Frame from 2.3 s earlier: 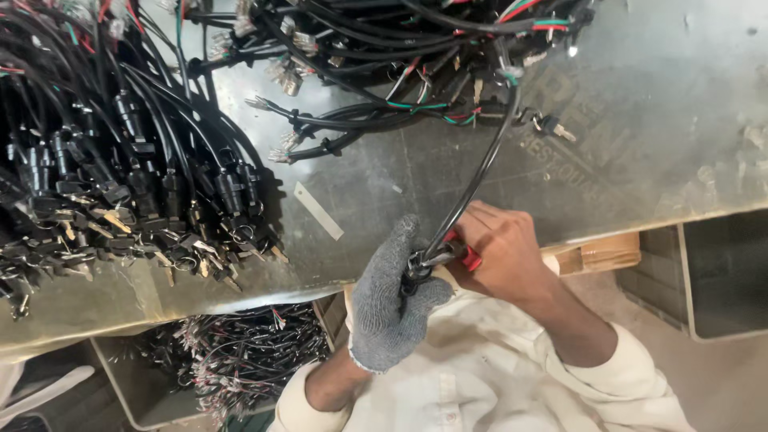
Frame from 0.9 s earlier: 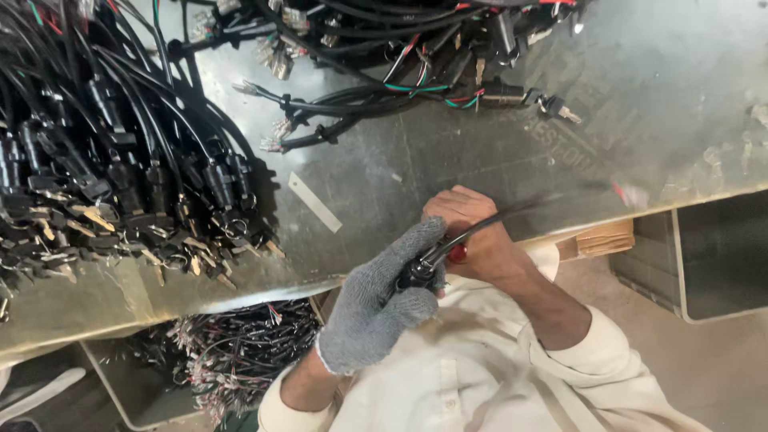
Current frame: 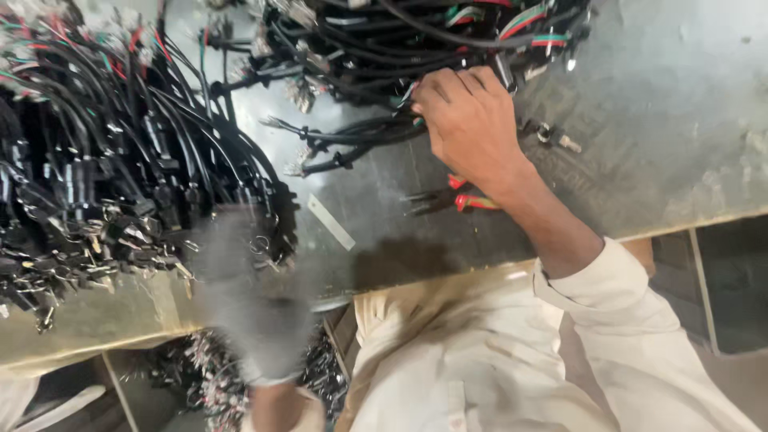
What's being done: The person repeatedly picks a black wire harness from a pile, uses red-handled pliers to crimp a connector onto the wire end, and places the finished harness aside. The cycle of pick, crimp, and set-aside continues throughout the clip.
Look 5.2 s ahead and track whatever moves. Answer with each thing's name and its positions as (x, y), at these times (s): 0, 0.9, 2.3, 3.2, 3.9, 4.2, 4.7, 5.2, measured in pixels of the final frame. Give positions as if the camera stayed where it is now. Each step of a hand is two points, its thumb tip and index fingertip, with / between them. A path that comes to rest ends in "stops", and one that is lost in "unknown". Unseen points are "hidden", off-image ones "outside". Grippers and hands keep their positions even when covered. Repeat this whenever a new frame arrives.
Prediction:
black key-switch wire harness: (408, 96) (341, 357) (368, 222) (359, 208) (385, 221) (390, 209) (407, 148) (412, 128)
left hand: (309, 245)/(260, 210) (439, 303)/(456, 283) (421, 223)/(420, 200) (440, 238)/(425, 210) (445, 252)/(451, 231) (465, 269)/(470, 250) (455, 230)/(462, 207) (405, 245)/(411, 219)
right hand: (413, 105)/(420, 94) (415, 381)/(399, 359) (440, 242)/(437, 203) (460, 241)/(448, 208) (460, 260)/(466, 262) (465, 256)/(459, 239) (469, 237)/(467, 205) (466, 201)/(478, 162)

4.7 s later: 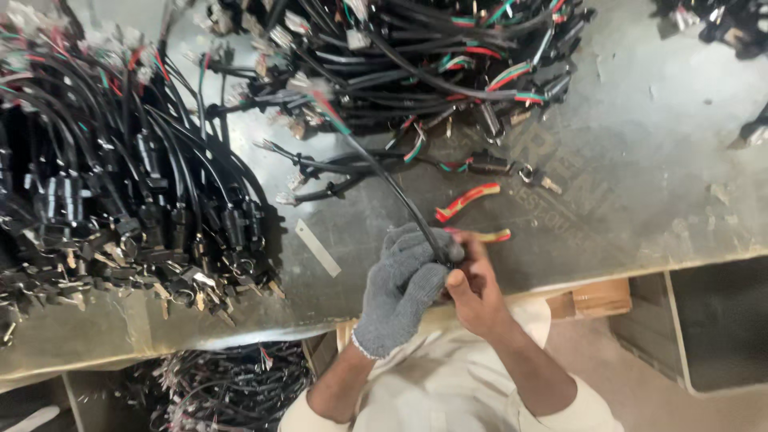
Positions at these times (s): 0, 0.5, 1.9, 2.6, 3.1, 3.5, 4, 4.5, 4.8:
red-handled pliers: (454, 220) (451, 228) (448, 288) (456, 300) (450, 221) (449, 229) stops
black key-switch wire harness: (396, 190) (401, 175) (445, 214) (479, 266) (141, 224) hidden hidden hidden hidden
black key-switch wire harness: (406, 155) (406, 155) (406, 155) (406, 155) (406, 155) (404, 117) (435, 250) (376, 328) (384, 296)
left hand: (438, 276)/(445, 253) (389, 288)/(396, 262) (423, 313)/(396, 262) (420, 334)/(421, 269) (215, 275)/(144, 240) (389, 281)/(377, 243) (446, 343)/(453, 331) (313, 286)/(347, 250) (303, 298)/(357, 289)
right hand: (451, 278)/(451, 245) (450, 243)/(463, 206) (443, 293)/(448, 275) (438, 293)/(445, 276) (430, 229)/(456, 176) (456, 139)/(475, 138) (455, 275)/(423, 275) (396, 340)/(389, 309) (422, 313)/(419, 301)

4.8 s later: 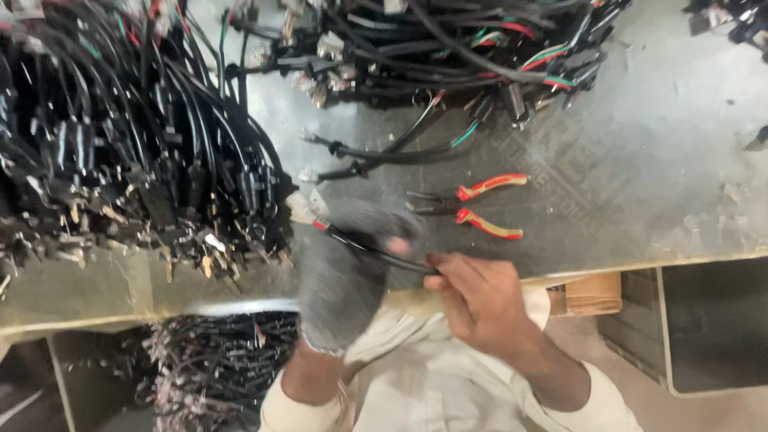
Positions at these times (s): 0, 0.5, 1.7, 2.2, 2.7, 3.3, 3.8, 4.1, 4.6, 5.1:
black key-switch wire harness: (402, 263) (500, 265) (331, 235) (322, 246) (355, 307) (336, 286) (339, 323) (356, 334) (344, 268) (338, 281)
left hand: (333, 249)/(385, 247) (481, 300)/(493, 303) (427, 261)/(390, 232) (408, 273)/(401, 247) (434, 285)/(411, 274) (434, 278)/(405, 255) (433, 294)/(437, 269) (417, 307)/(428, 281) (429, 277)/(407, 240) (425, 280)/(416, 253)
right hand: (436, 284)/(435, 271) (519, 270)/(476, 282) (437, 271)/(427, 231) (433, 295)/(427, 239) (453, 290)/(430, 244) (462, 264)/(444, 242) (443, 284)/(441, 253) (439, 294)/(437, 259) (440, 275)/(439, 246) (436, 281)/(434, 250)

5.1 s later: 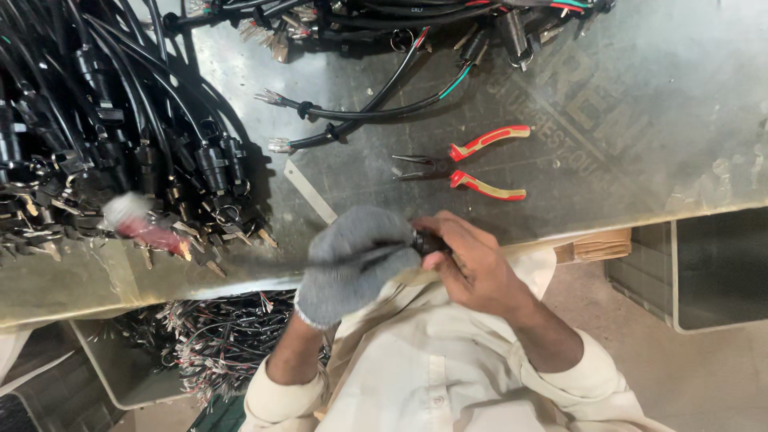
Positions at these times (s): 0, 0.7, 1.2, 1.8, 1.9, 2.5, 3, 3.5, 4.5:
red-handled pliers: (460, 167) (460, 167) (460, 167) (460, 167) (460, 167) (544, 197) (453, 234) (447, 235) (455, 231)
black key-switch wire harness: (314, 264) (323, 244) (316, 209) (394, 113) (378, 122) (466, 139) (461, 182) (427, 148) (480, 176)
left hand: (411, 256)/(399, 228) (414, 236)/(381, 188) (424, 261)/(434, 233) (435, 224)/(436, 185) (419, 218)/(421, 181) (407, 257)/(425, 234) (431, 242)/(406, 178) (420, 263)/(388, 212) (431, 285)/(416, 214)
right hand: (424, 255)/(419, 222) (432, 242)/(422, 225) (420, 254)/(420, 262) (450, 221)/(448, 195) (449, 232)/(445, 190) (504, 215)/(488, 174) (421, 230)/(457, 219) (445, 241)/(447, 223) (432, 241)/(445, 218)

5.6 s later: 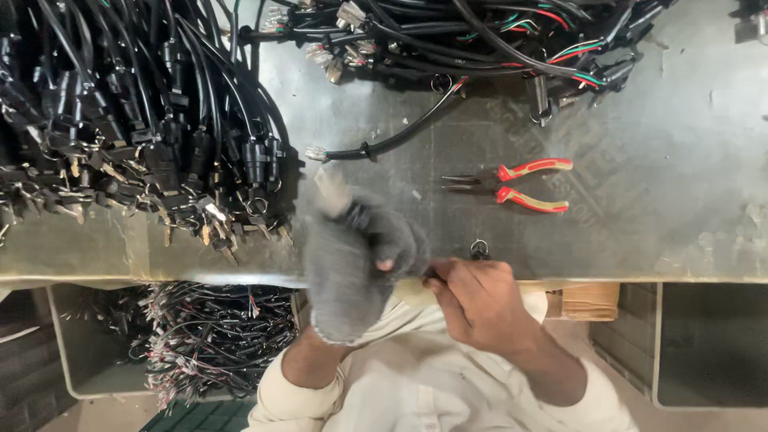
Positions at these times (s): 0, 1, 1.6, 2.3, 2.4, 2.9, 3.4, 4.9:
black key-switch wire harness: (426, 271) (567, 345) (425, 153) (356, 203) (346, 215) (340, 204) (372, 188) (419, 147)
left hand: (319, 222)/(371, 198) (526, 358)/(540, 352) (423, 231)/(429, 206) (423, 265)/(420, 232) (418, 271)/(420, 241) (433, 257)/(402, 214) (419, 253)/(389, 218) (382, 227)/(394, 209)
right hand: (432, 285)/(437, 274) (728, 385)/(711, 381) (432, 251)/(430, 219) (451, 255)/(436, 234) (451, 255)/(434, 236) (446, 259)/(434, 231) (438, 262)/(430, 240) (460, 226)/(512, 163)

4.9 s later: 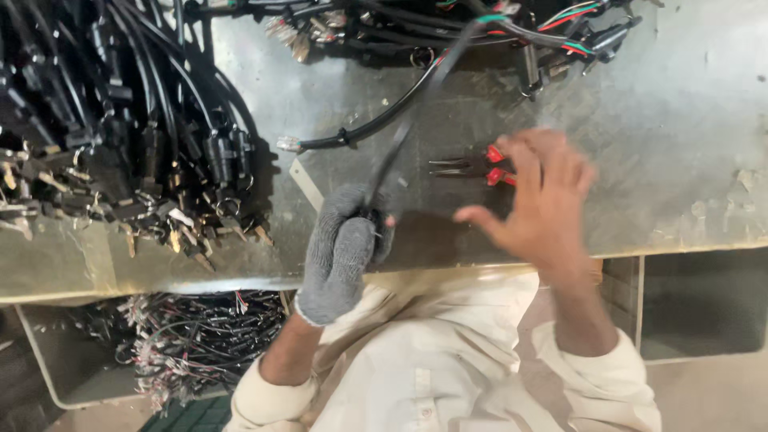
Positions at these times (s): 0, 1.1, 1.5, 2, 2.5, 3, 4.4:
red-handled pliers: (496, 166) (457, 250) (461, 260) (451, 268) (452, 269) (488, 185) (506, 179)
black key-switch wire harness: (402, 132) (471, 206) (488, 194) (493, 188) (501, 267) (117, 153) hidden
left hand: (368, 224)/(380, 203) (428, 295)/(401, 214) (436, 283)/(416, 221) (425, 277)/(408, 216) (429, 321)/(439, 246) (152, 229)/(47, 179) (380, 257)/(399, 224)
right hand: (451, 215)/(502, 143) (439, 255)/(441, 232) (434, 244)/(463, 241) (437, 269)/(456, 243) (429, 275)/(450, 259) (468, 192)/(512, 142) (409, 271)/(409, 261)

